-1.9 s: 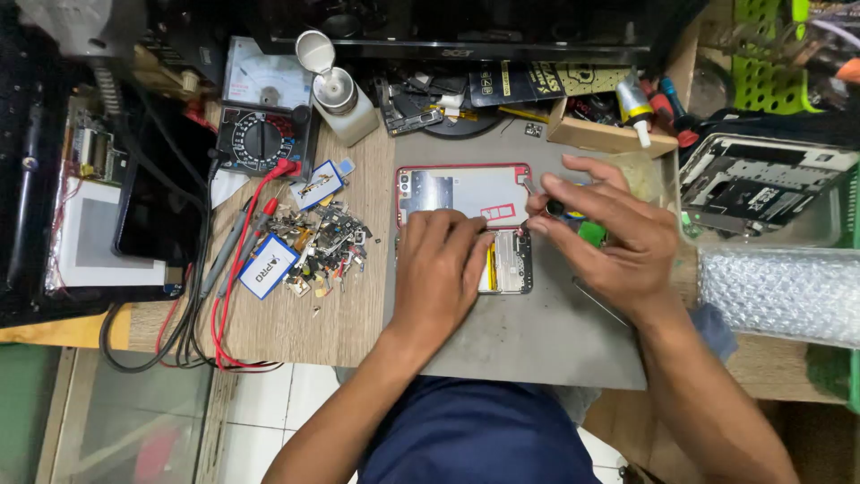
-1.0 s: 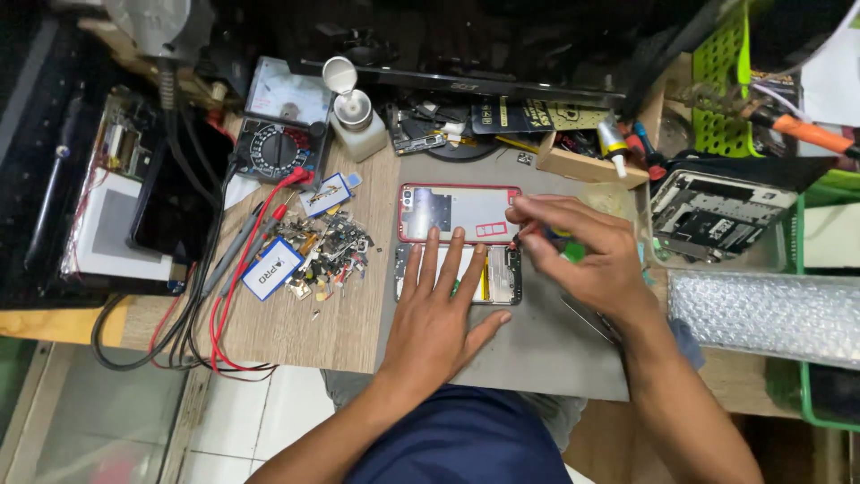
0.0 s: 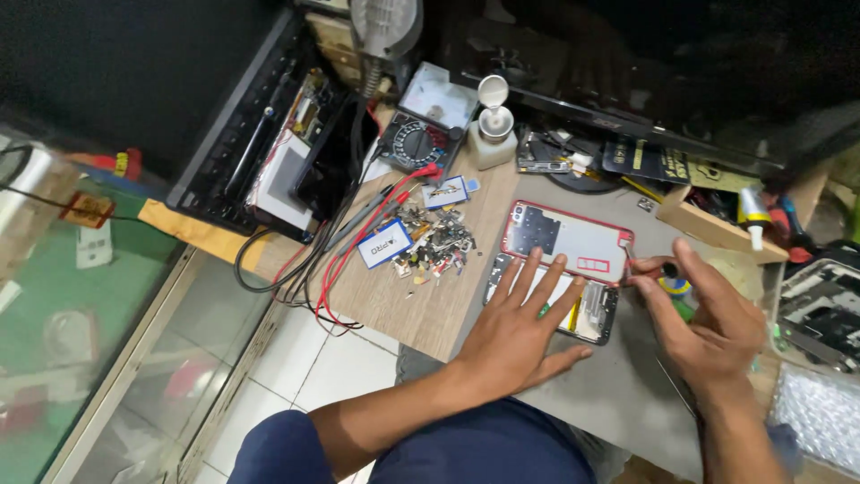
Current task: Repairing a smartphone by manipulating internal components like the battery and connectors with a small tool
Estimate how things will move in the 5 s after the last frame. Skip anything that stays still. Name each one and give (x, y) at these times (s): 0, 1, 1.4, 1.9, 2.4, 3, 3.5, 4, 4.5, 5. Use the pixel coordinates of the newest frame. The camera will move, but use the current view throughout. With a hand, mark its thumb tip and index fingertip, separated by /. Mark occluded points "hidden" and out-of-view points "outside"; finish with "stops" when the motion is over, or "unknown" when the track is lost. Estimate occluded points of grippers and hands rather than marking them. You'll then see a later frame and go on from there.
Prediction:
small red and black precision screwdriver: (658, 270) (656, 280) (659, 280) (661, 276) (658, 279) (657, 287) (657, 279) (668, 275) (677, 278) (677, 278)
left hand: (591, 349)/(582, 280) (598, 347)/(596, 278) (604, 341)/(596, 279) (613, 338)/(605, 284) (613, 340)/(606, 283) (609, 339)/(604, 285) (620, 342)/(608, 280) (610, 297)/(609, 269) (598, 271)/(599, 264) (600, 325)/(599, 318)
right hand: (639, 281)/(680, 243) (644, 283)/(655, 251) (647, 285)/(663, 249) (648, 282)/(664, 249) (642, 285)/(662, 251) (629, 289)/(651, 259) (640, 276)/(656, 257) (653, 278)/(689, 252) (661, 273)/(681, 248) (662, 273)/(678, 251)

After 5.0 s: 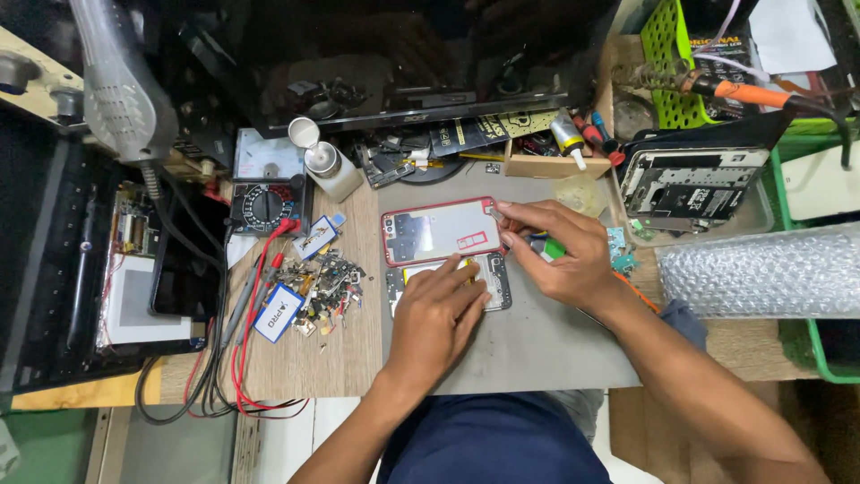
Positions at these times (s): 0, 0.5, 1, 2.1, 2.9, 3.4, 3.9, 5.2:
small red and black precision screwdriver: (513, 230) (510, 231) (497, 239) (538, 222) (508, 241) (514, 229) stops
right hand: (503, 230)/(500, 207) (499, 230)/(497, 206) (492, 253)/(499, 223) (552, 228)/(535, 187) (503, 242)/(504, 222) stops

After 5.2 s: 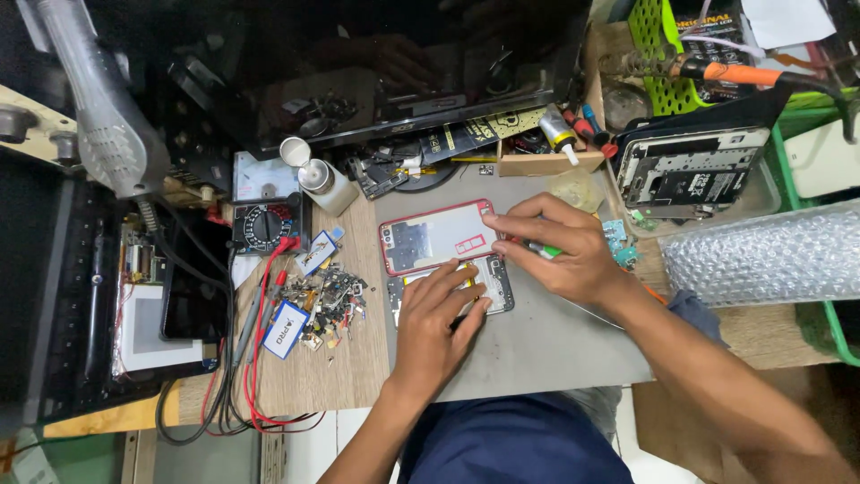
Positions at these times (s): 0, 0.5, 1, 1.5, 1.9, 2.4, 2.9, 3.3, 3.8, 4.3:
small red and black precision screwdriver: (508, 238) (509, 234) (517, 234) (512, 236) (509, 235) (513, 235) (506, 241) (494, 261) (488, 278) (493, 264)
left hand: (490, 299)/(485, 291) (493, 299)/(486, 285) (492, 271)/(493, 257) (493, 273)/(492, 255) (492, 272)/(493, 255) (471, 251)/(472, 246) (466, 263)/(466, 258) (476, 296)/(471, 276) stops
right hand: (498, 243)/(493, 221) (502, 239)/(494, 212) (505, 234)/(500, 207) (504, 235)/(498, 210) (502, 236)/(494, 213) (505, 235)/(500, 212) (502, 244)/(490, 224) (495, 258)/(488, 253) (495, 284)/(482, 272) (497, 273)/(482, 255)

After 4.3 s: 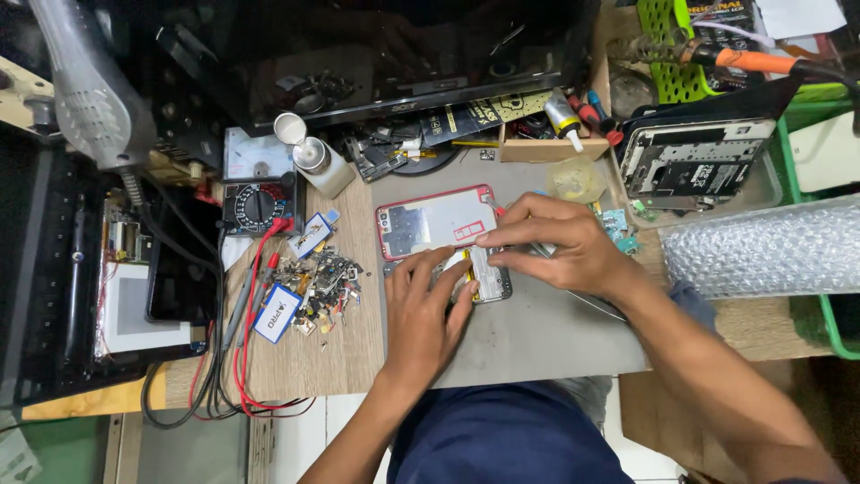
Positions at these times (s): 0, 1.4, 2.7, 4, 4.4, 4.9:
small red and black precision screwdriver: (494, 250) (511, 236) (512, 236) (516, 231) (507, 237) (486, 262)
left hand: (475, 284)/(469, 266) (475, 283)/(469, 264) (476, 283)/(470, 265) (465, 235)/(466, 229) (462, 258)/(465, 250) (475, 283)/(471, 271)
right hand: (497, 259)/(484, 240) (504, 243)/(498, 222) (510, 241)/(491, 216) (507, 235)/(500, 208) (498, 238)/(488, 216) (486, 261)/(475, 250)

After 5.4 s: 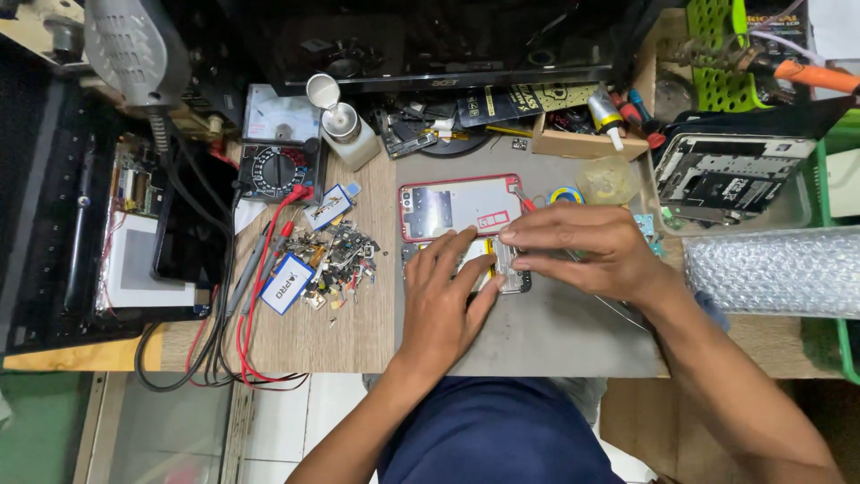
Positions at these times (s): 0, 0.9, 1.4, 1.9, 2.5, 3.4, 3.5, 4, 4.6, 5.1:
small red and black precision screwdriver: (517, 251) (534, 237) (529, 241) (527, 247) (540, 235) (560, 226) (561, 229) (557, 230) (562, 271) (559, 267)
left hand: (502, 279)/(492, 261) (520, 296)/(495, 257) (519, 295)/(499, 257) (522, 293)/(498, 257) (522, 295)/(497, 258) (509, 252)/(502, 253) (501, 243)/(496, 240) (500, 264)/(500, 250) (518, 296)/(509, 263) (517, 296)/(508, 264)
right hand: (515, 259)/(506, 242) (528, 244)/(526, 223) (531, 247)/(516, 222) (522, 251)/(522, 232) (536, 232)/(525, 214) (555, 214)/(570, 183) (554, 216)/(563, 192) (540, 227)/(544, 210) (568, 260)/(581, 239) (562, 254)/(574, 229)

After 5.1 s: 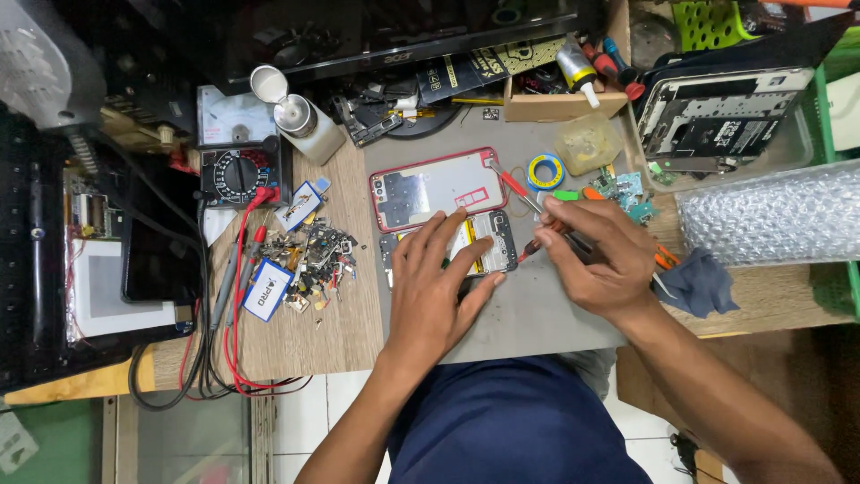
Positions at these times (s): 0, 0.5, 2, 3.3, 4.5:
small red and black precision screwdriver: (539, 242) (509, 264) (536, 245) (534, 250) (557, 237)
left hand: (502, 276)/(489, 243) (503, 274)/(488, 243) (503, 276)/(489, 243) (506, 275)/(492, 243) (516, 265)/(506, 265)
right hand: (542, 227)/(550, 200) (507, 260)/(497, 254) (527, 252)/(533, 221) (536, 253)/(531, 227) (554, 243)/(585, 203)

